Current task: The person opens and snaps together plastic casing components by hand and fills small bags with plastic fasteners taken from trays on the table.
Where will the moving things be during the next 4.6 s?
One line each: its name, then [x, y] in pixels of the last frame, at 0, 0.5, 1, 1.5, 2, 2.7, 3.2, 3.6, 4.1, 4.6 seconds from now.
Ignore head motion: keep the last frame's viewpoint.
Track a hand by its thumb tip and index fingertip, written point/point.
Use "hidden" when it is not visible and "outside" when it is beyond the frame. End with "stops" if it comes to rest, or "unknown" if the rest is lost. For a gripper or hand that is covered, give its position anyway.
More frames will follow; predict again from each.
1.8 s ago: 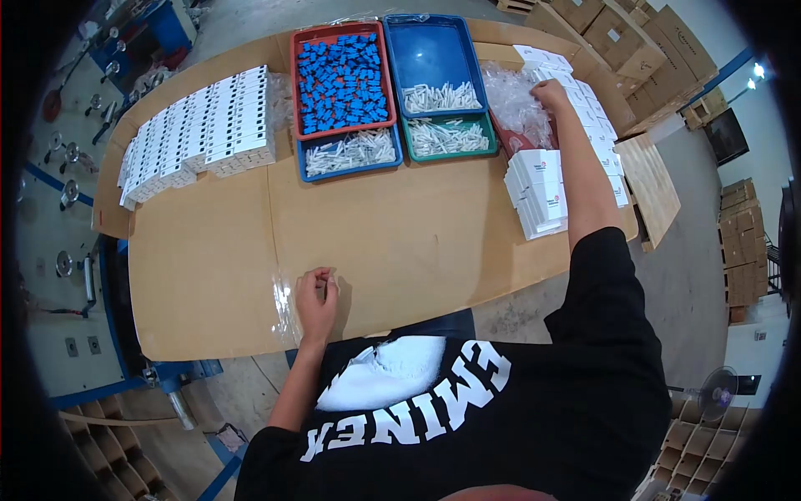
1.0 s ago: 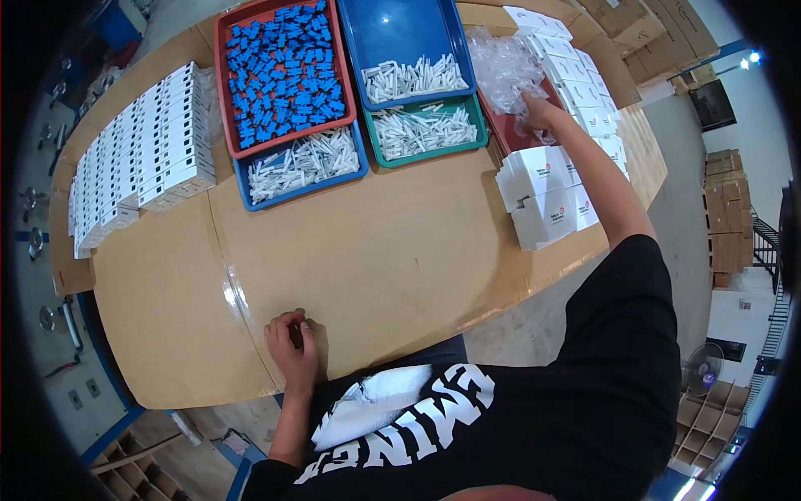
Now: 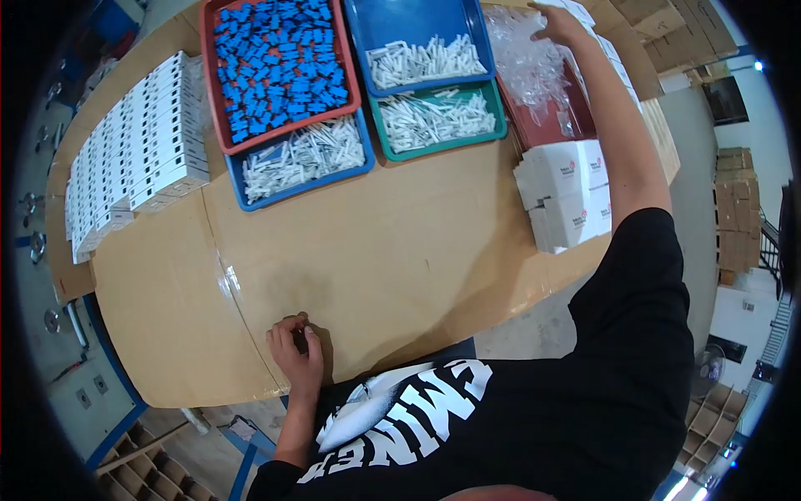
white square casing base with moulded interior: hidden hidden hidden hidden hidden hidden [649, 204] [649, 204] [655, 208] [669, 266]
flat white square casing cover: hidden hidden hidden hidden hidden hidden [652, 201] [652, 201] [658, 205] [676, 262]
left hand: [307, 330]/[301, 323] [307, 330]/[301, 322] [308, 330]/[302, 321] [309, 330]/[302, 322] [307, 330]/[301, 323] [304, 340]/[299, 332] [324, 344]/[306, 326] [323, 340]/[305, 323] [323, 342]/[305, 324] [323, 355]/[307, 336]
right hand: [533, 36]/[533, 9] [531, 125]/[558, 114] [566, 105]/[569, 101] [577, 79]/[575, 75] [553, 23]/[553, 19] [554, 73]/[549, 59] [602, 271]/[600, 260] [652, 206]/[642, 213] [654, 208]/[648, 207] [664, 258]/[668, 242]

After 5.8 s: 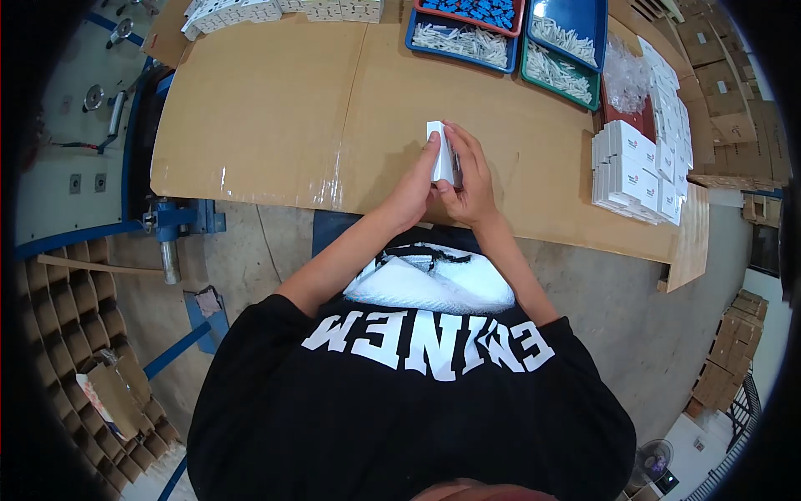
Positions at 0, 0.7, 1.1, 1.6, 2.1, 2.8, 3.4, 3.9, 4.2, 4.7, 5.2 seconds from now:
white square casing base with moulded interior: [436, 150] [438, 151] [436, 150] [434, 151] [429, 143] [427, 143] [427, 144] [432, 151] [424, 153] [412, 163] [422, 151]
flat white square casing cover: [448, 153] [447, 155] [446, 154] [444, 155] [438, 147] [436, 145] [437, 145] [442, 150] [434, 143] [425, 151] [434, 148]
left hand: [431, 135]/[455, 141] [436, 140]/[453, 144] [433, 140]/[451, 138] [433, 139]/[450, 141] [428, 135]/[438, 125] [432, 145]/[422, 113] [434, 154]/[424, 105] [450, 191]/[418, 108] [444, 192]/[416, 106] [424, 205]/[405, 118] [445, 199]/[407, 102]
right hand: [434, 178]/[447, 129] [449, 180]/[449, 134] [443, 178]/[448, 134] [447, 178]/[447, 135] [438, 168]/[440, 128] [436, 165]/[436, 138] [460, 144]/[447, 125] [443, 146]/[426, 136] [438, 146]/[421, 134] [425, 167]/[415, 138] [444, 148]/[427, 131]

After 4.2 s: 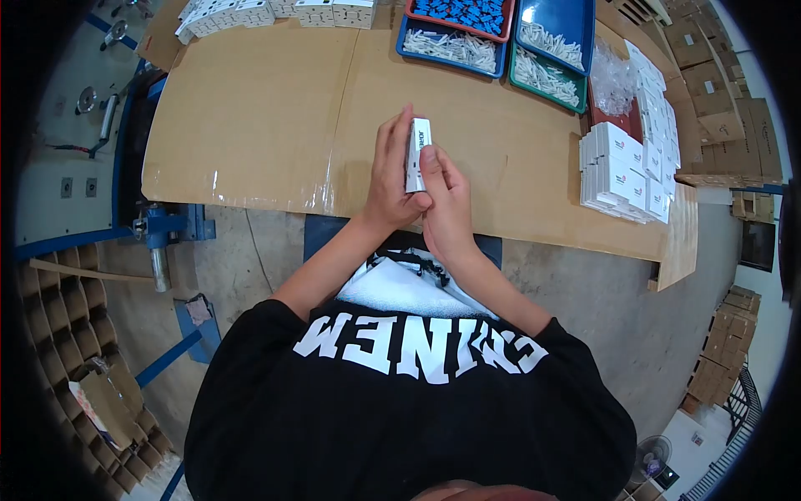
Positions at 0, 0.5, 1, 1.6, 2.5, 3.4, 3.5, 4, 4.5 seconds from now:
white square casing base with moulded interior: [417, 154] [406, 164] [417, 152] [427, 164] [431, 168] [414, 151] [414, 151] [424, 165] [421, 158]
flat white square casing cover: [427, 144] [421, 152] [434, 149] [443, 166] [446, 170] [427, 152] [427, 152] [442, 150] [484, 145]
left hand: [437, 191]/[409, 109] [418, 204]/[398, 121] [438, 198]/[400, 104] [416, 134]/[452, 143] [427, 143]/[450, 156] [410, 139]/[432, 143] [411, 141]/[433, 145] [414, 144]/[436, 149] [415, 149]/[409, 130]
right hand: [430, 148]/[412, 136] [418, 167]/[408, 140] [437, 149]/[419, 133] [419, 211]/[439, 134] [445, 204]/[447, 138] [428, 178]/[432, 143] [429, 178]/[432, 144] [445, 173]/[440, 146] [505, 141]/[493, 138]

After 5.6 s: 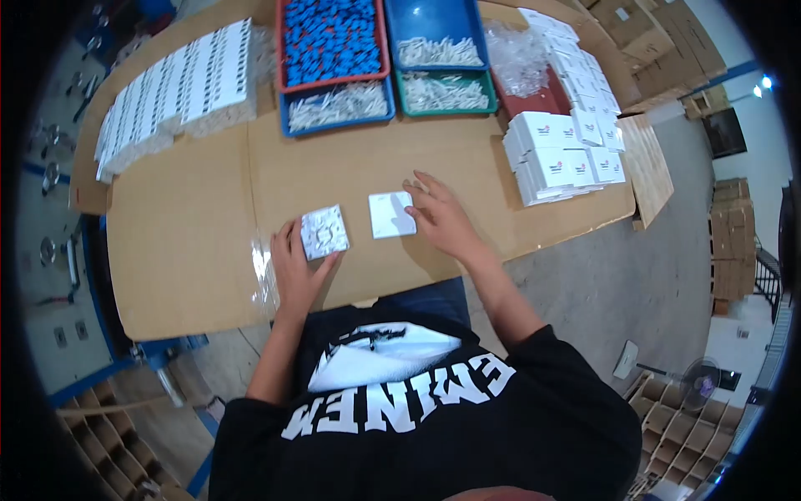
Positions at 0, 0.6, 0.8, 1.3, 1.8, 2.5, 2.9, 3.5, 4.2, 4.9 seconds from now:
small clear plastic bag: hidden hidden hidden [546, 31] [433, 137] [385, 236] [383, 257] [371, 261] [364, 258] [360, 264]
left hand: [335, 255]/[299, 222] [335, 253]/[296, 215] [335, 251]/[296, 215] [329, 249]/[291, 217] [365, 186]/[371, 180] [360, 238]/[351, 223] [391, 274]/[378, 242] [380, 261]/[391, 245] [358, 238]/[384, 239] [354, 246]/[382, 248]
right hand: [412, 209]/[409, 187] [551, 35]/[554, 35] [537, 31]/[546, 33] [553, 18]/[557, 19] [459, 130]/[457, 122] [424, 244]/[405, 237] [400, 259]/[387, 253] [396, 240]/[368, 246] [401, 198]/[390, 197] [451, 95]/[445, 94]

